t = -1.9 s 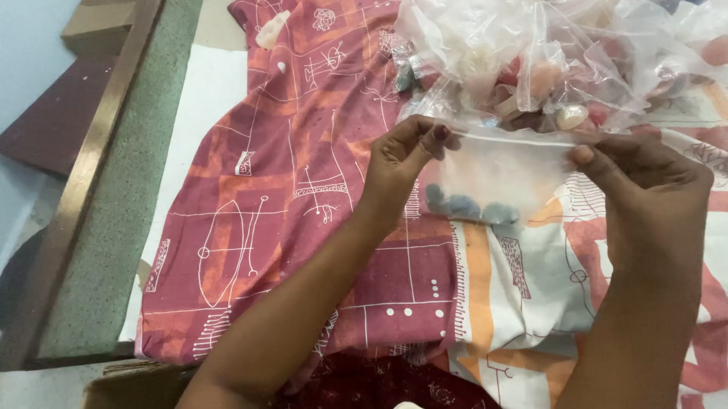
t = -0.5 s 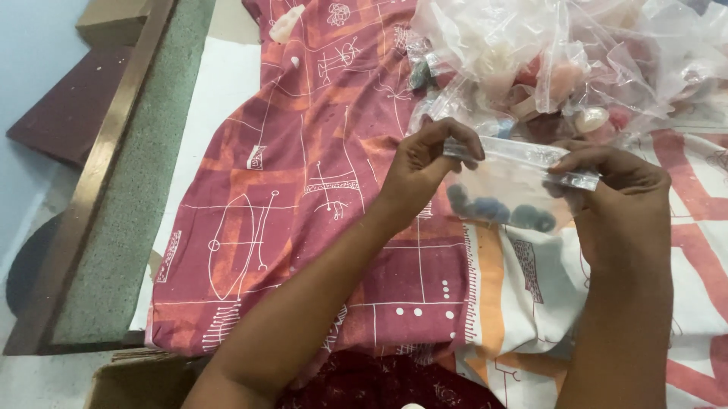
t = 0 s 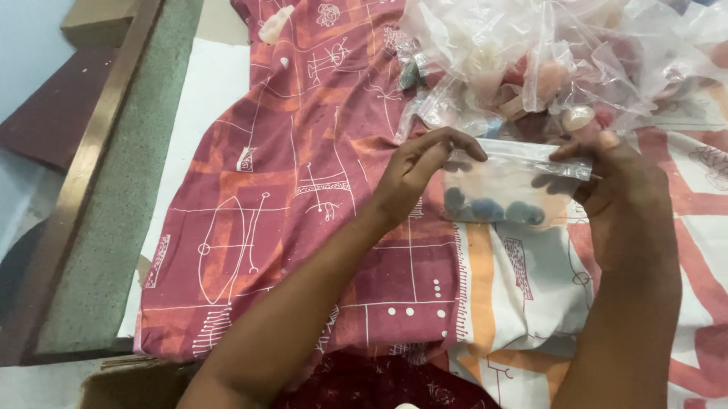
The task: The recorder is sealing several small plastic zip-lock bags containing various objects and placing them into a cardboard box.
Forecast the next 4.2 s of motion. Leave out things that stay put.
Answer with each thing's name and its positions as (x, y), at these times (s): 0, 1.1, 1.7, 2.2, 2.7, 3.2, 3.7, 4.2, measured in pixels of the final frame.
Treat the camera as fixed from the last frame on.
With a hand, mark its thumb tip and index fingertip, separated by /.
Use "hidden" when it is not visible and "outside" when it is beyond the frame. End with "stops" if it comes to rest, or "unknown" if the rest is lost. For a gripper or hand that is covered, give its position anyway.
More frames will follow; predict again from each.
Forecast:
zip-lock bag of blue stones: (510, 185) (497, 175) (498, 176) (500, 186) (498, 187) (497, 179) (510, 179) (502, 167)
left hand: (446, 149)/(473, 151) (453, 153)/(461, 145) (448, 149)/(463, 137) (482, 167)/(475, 144) (471, 174)/(479, 151) (466, 156)/(469, 146) (460, 157)/(474, 153) (467, 158)/(462, 121)
right hand: (606, 139)/(569, 133) (563, 169)/(551, 165) (541, 160)/(556, 128) (520, 183)/(543, 159) (520, 188)/(515, 165) (533, 179)/(538, 153) (560, 181)/(546, 153) (575, 166)/(540, 149)

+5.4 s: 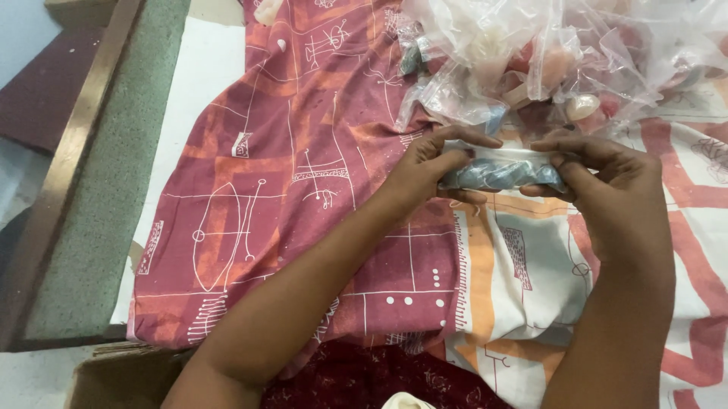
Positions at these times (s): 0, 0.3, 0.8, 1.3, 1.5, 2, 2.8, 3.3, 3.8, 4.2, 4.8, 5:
zip-lock bag of blue stones: (503, 170) (497, 169) (467, 184) (267, 408) outside outside hidden hidden hidden hidden hidden hidden
zip-lock bag of red and peach stones: (564, 64) (564, 64) (564, 64) (564, 64) (564, 64) (564, 64) (564, 64) (564, 64) (564, 64) (564, 64) (605, 57) (593, 76)
left hand: (468, 155)/(489, 144) (460, 147)/(478, 149) (445, 179)/(470, 169) outside/(263, 405) outside outside outside outside outside/(260, 379) (468, 223)/(479, 198) (567, 69)/(546, 66) (524, 82)/(520, 77)
right hand: (558, 162)/(545, 145) (554, 166)/(540, 148) (508, 175)/(509, 164) (308, 358)/(289, 357) outside outside outside (281, 348)/(272, 342) (473, 183)/(474, 155) (506, 181)/(508, 151) (641, 119)/(690, 63) (600, 135)/(647, 75)

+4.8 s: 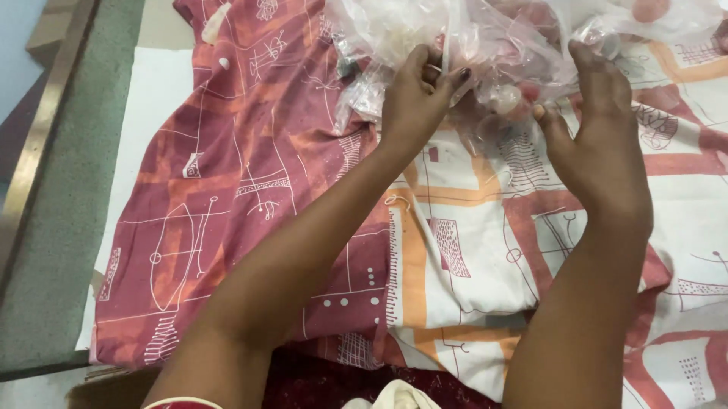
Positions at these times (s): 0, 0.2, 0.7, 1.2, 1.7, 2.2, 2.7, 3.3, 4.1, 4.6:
zip-lock bag of red and peach stones: (478, 59) (457, 86) (361, 162) (389, 176) (374, 176) (404, 170) (410, 147) (408, 187) (410, 176) (412, 155)
left hand: (461, 71)/(443, 70) (409, 97)/(407, 91) (289, 160)/(302, 153) (310, 159)/(316, 150) (356, 216)/(355, 161) (327, 167)/(353, 157) (326, 169)/(343, 148) (391, 237)/(397, 187) (340, 182)/(361, 176) (369, 209)/(371, 158)
right hand: (536, 116)/(568, 51) (503, 136)/(532, 69) (430, 152)/(439, 132) (397, 185)/(390, 179) (385, 168)/(380, 167) (426, 165)/(435, 135) (430, 156)/(437, 147) (376, 164)/(386, 140) (418, 187)/(412, 181) (426, 141)/(422, 143)

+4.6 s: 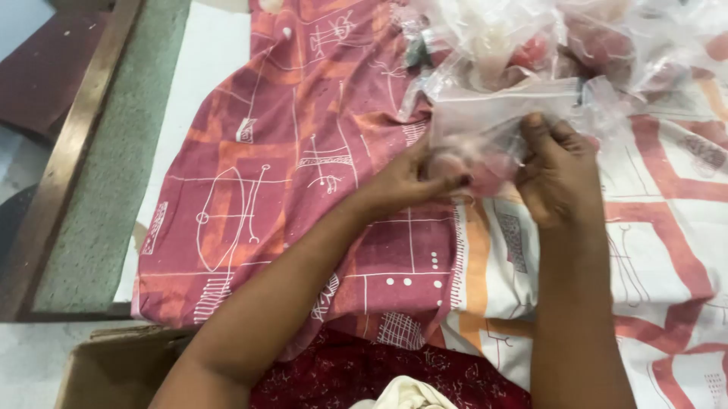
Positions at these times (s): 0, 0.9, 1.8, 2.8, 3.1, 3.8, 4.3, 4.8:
zip-lock bag of red and peach stones: (495, 136) (459, 178) (466, 183) (487, 157) (492, 141) (509, 157) (505, 154) (506, 148)
left hand: (460, 177)/(458, 130) (441, 148)/(443, 135) (459, 155)/(450, 139) (475, 169)/(479, 173) (468, 161)/(470, 164) (485, 155)/(488, 136) (491, 151)/(491, 135) (481, 148)/(464, 94)
right hand: (534, 118)/(527, 119) (514, 138)/(513, 122) (481, 162)/(495, 161) (522, 102)/(541, 113) (542, 76)/(558, 93) (672, 84)/(683, 70) (519, 102)/(544, 67) (549, 175)/(548, 120)

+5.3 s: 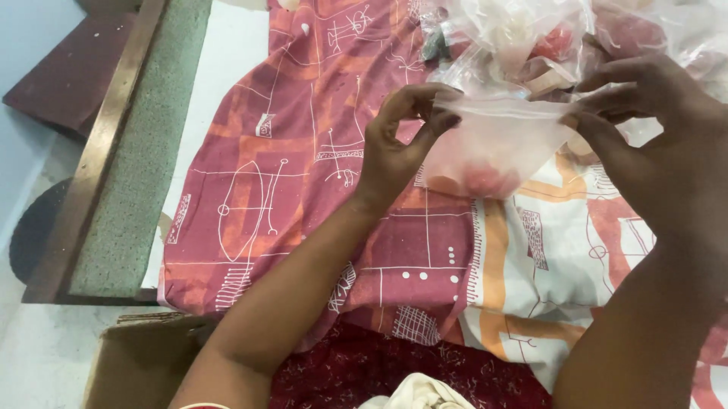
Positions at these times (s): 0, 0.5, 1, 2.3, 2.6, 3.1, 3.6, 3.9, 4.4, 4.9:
zip-lock bag of red and peach stones: (495, 148) (491, 153) (489, 154) (478, 156) (476, 158) stops
left hand: (456, 122)/(448, 94) (453, 125)/(444, 117) (450, 129)/(442, 126) (461, 142)/(456, 119) (460, 144)/(458, 121) (461, 143)/(461, 123) (457, 140)/(454, 125) (458, 140)/(456, 123) (465, 149)/(461, 125) (463, 147)/(460, 125)
right hand: (570, 112)/(595, 81) (564, 127)/(575, 100) (557, 130)/(562, 103) (490, 138)/(499, 123) (479, 138)/(491, 125) (482, 141)/(490, 129) (495, 141)/(502, 126) (497, 141)/(506, 127) (491, 148)/(500, 133) (486, 145)/(496, 134)

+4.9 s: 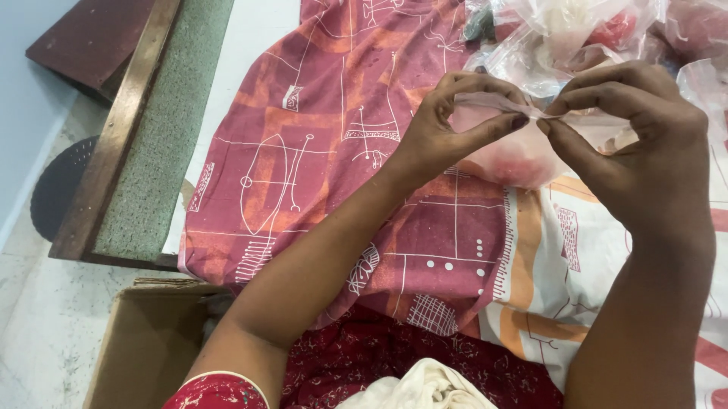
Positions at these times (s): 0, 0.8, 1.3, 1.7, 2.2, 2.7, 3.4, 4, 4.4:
right hand: (547, 127)/(562, 116) (583, 128)/(603, 111) (587, 132)/(597, 118) (574, 129)/(590, 116) (602, 130)/(615, 116) (581, 132)/(601, 111) (545, 132)/(560, 113) (543, 128)/(557, 113) (552, 126)/(570, 116)

